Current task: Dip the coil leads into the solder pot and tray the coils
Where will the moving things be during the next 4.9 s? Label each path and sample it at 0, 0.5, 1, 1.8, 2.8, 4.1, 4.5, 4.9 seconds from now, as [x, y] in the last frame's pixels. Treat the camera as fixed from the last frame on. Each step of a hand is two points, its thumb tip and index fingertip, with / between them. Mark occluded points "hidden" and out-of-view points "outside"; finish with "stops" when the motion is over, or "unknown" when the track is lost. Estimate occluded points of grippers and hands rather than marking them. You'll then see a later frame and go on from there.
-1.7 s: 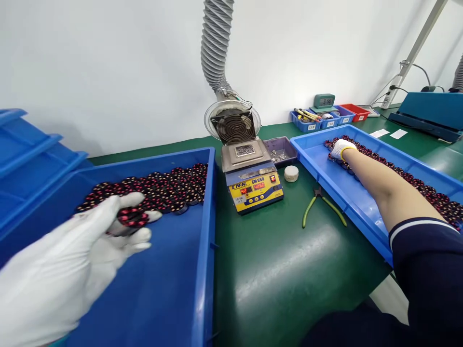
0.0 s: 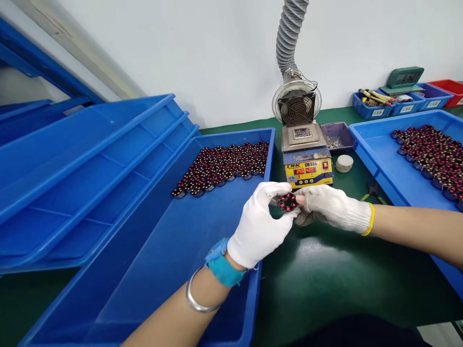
black coil with red and yellow dots: [288, 202] [294, 202] [293, 199] [294, 203] [294, 193] [311, 122] [306, 115] [305, 119]
left hand: [294, 209]/[288, 191] [283, 209]/[299, 188] [287, 210]/[286, 209] [278, 184]/[277, 202] [286, 194]/[278, 203] [313, 217]/[305, 232] [316, 226]/[310, 233] [316, 227]/[309, 232]
right hand: [290, 201]/[296, 212] [291, 207]/[291, 203] [296, 205]/[295, 195] [297, 209]/[296, 202] [293, 200]/[296, 193] [313, 126]/[318, 122] [307, 118]/[311, 112] [307, 121]/[309, 113]

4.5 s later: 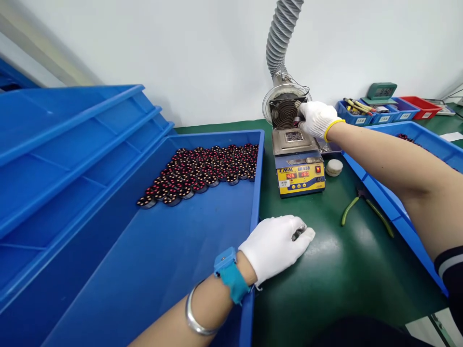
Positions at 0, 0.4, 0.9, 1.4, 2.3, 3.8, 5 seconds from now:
black coil with red and yellow dots: [298, 120] [296, 123] [297, 119] [294, 121] [288, 167] [306, 123] hidden
left hand: [314, 232]/[306, 240] [313, 234]/[304, 239] [313, 234]/[305, 239] [314, 234]/[308, 234] [285, 193]/[280, 187] [291, 196]/[288, 193] [157, 195]/[142, 190]
right hand: [299, 123]/[302, 117] [299, 126]/[300, 118] [299, 121]/[300, 114] [301, 122]/[298, 116] [286, 167]/[280, 164] [306, 121]/[308, 126] unknown

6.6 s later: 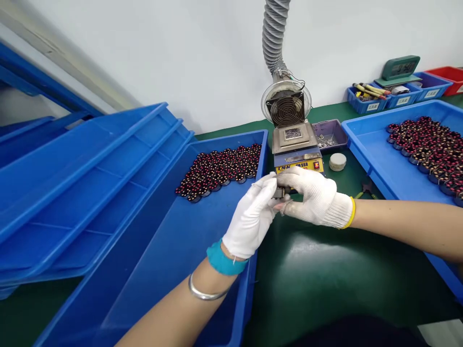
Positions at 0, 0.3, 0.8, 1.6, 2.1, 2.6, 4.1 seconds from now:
black coil with red and yellow dots: [279, 193] [278, 194] [280, 199] [284, 191] [281, 193] [286, 177] [271, 157]
left hand: [274, 183]/[276, 177] [275, 187]/[280, 187] [287, 204]/[283, 183] [274, 187]/[275, 203] [275, 191]/[268, 210] [282, 196]/[278, 209] [284, 187]/[283, 182]
right hand: [276, 206]/[271, 186] [289, 197]/[273, 193] [280, 195]/[271, 191] [284, 193]/[276, 180] [283, 193]/[276, 180] [288, 177]/[282, 165] [268, 156]/[267, 147]

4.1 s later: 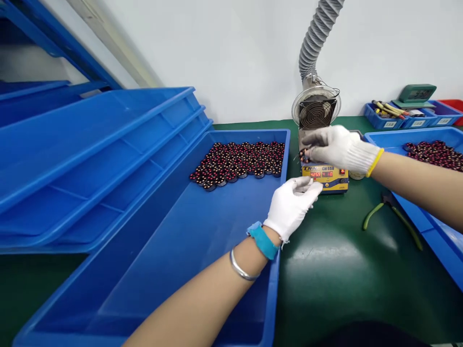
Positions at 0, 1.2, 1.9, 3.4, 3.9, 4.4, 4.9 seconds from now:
black coil with red and yellow dots: [305, 155] [328, 125] [328, 124] hidden hidden hidden hidden
black coil with red and yellow dots: hidden hidden hidden hidden [256, 164] [310, 189] [306, 180]
left hand: [322, 184]/[314, 181] [328, 190]/[322, 196] [331, 196]/[325, 200] unknown
right hand: [305, 154]/[302, 145] [326, 129]/[328, 124] [325, 128]/[326, 124] [391, 149]/[402, 144] [309, 220]/[296, 194] [309, 203]/[305, 185] [326, 173]/[313, 183]

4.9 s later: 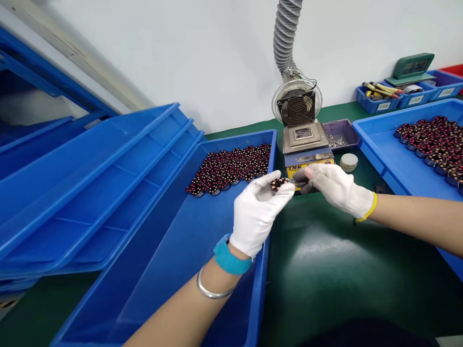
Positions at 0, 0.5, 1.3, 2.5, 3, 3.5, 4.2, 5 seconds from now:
black coil with red and yellow dots: [279, 185] [289, 194] [290, 195] [298, 122] [293, 122] [273, 177] [291, 122] [294, 122]
left hand: [293, 189]/[281, 175] [296, 201]/[294, 179] [287, 191]/[279, 207] [321, 223]/[311, 231] [322, 226]/[314, 230] [291, 184]/[291, 179] [301, 190]/[302, 187] [304, 192]/[306, 190]
right hand: [301, 174]/[292, 185] [296, 192]/[285, 179] [297, 191]/[290, 178] [307, 125]/[301, 118] [309, 124]/[301, 118] [284, 172]/[282, 156] [296, 125]/[296, 122] [298, 126]/[300, 121]

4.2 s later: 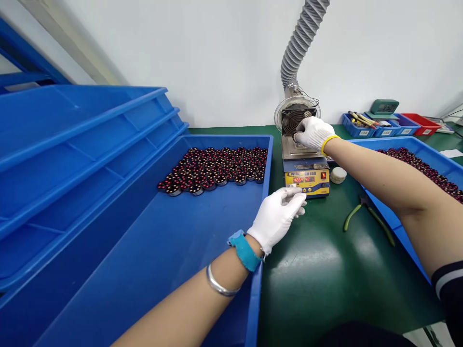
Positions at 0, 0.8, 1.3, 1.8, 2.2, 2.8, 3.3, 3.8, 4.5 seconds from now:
black coil with red and yellow dots: [300, 132] [301, 133] [336, 123] [349, 132] [360, 140] [378, 153] stops
black coil with red and yellow dots: hidden hidden hidden [242, 183] [242, 190] [278, 183] [306, 198] [302, 207] [307, 194]
left hand: [306, 193]/[304, 192] [308, 196]/[306, 195] [255, 175]/[238, 168] [252, 186]/[241, 183] [252, 191]/[241, 198] [279, 169]/[283, 178] [310, 191]/[302, 190] [314, 212]/[304, 196] [287, 176]/[288, 190]
right hand: [298, 136]/[298, 134] [300, 137]/[301, 133] [333, 122]/[332, 126] [366, 155]/[371, 155] [354, 161]/[357, 159] [313, 201]/[304, 180] [306, 200]/[297, 192] [308, 204]/[294, 200] [312, 196]/[304, 182]

